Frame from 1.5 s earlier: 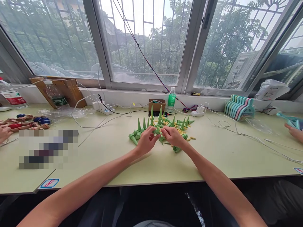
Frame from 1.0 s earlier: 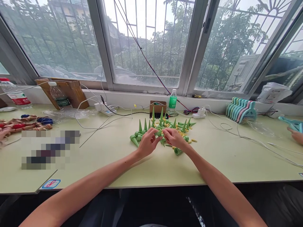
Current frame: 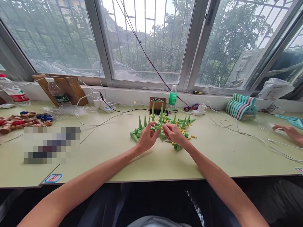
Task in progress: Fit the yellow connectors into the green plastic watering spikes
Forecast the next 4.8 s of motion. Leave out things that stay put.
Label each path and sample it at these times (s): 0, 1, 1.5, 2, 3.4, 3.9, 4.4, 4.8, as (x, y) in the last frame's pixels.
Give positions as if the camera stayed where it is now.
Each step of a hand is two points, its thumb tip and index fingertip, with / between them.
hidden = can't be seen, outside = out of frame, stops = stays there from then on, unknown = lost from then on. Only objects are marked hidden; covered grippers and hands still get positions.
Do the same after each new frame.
left hand: (160, 130)/(157, 125) (155, 124)/(157, 139) (156, 126)/(158, 139) (157, 128)/(155, 138) (160, 132)/(159, 130) stops

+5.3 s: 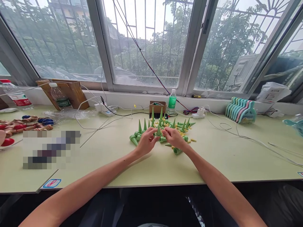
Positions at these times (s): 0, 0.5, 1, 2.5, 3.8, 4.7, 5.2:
left hand: (160, 136)/(161, 133) (160, 137)/(160, 134) (161, 137)/(161, 133) (157, 130)/(156, 128) (161, 136)/(158, 134) (159, 134)/(156, 130) (153, 127)/(154, 132)

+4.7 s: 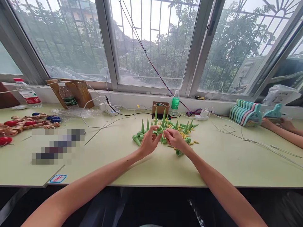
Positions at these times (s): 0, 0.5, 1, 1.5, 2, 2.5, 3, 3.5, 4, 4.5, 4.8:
left hand: (162, 134)/(159, 130) (156, 127)/(156, 132) (157, 127)/(157, 135) (159, 129)/(160, 133) (160, 131)/(161, 133) (162, 134)/(162, 132) (163, 137)/(162, 131) (164, 138)/(163, 132) stops

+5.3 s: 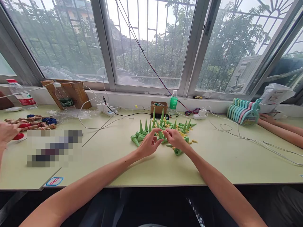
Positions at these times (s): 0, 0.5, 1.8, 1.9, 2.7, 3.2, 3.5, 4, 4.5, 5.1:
left hand: (163, 140)/(161, 133) (163, 140)/(162, 133) (162, 140)/(159, 127) (163, 140)/(159, 127) (163, 140)/(159, 130) stops

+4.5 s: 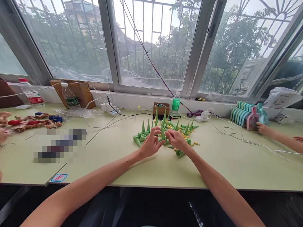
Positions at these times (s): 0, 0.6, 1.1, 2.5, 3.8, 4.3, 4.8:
left hand: (165, 141)/(160, 130) (165, 140)/(163, 131) (164, 140)/(164, 131) (164, 139)/(165, 130) (163, 139)/(165, 132) (163, 139)/(166, 134) (163, 138)/(166, 135)

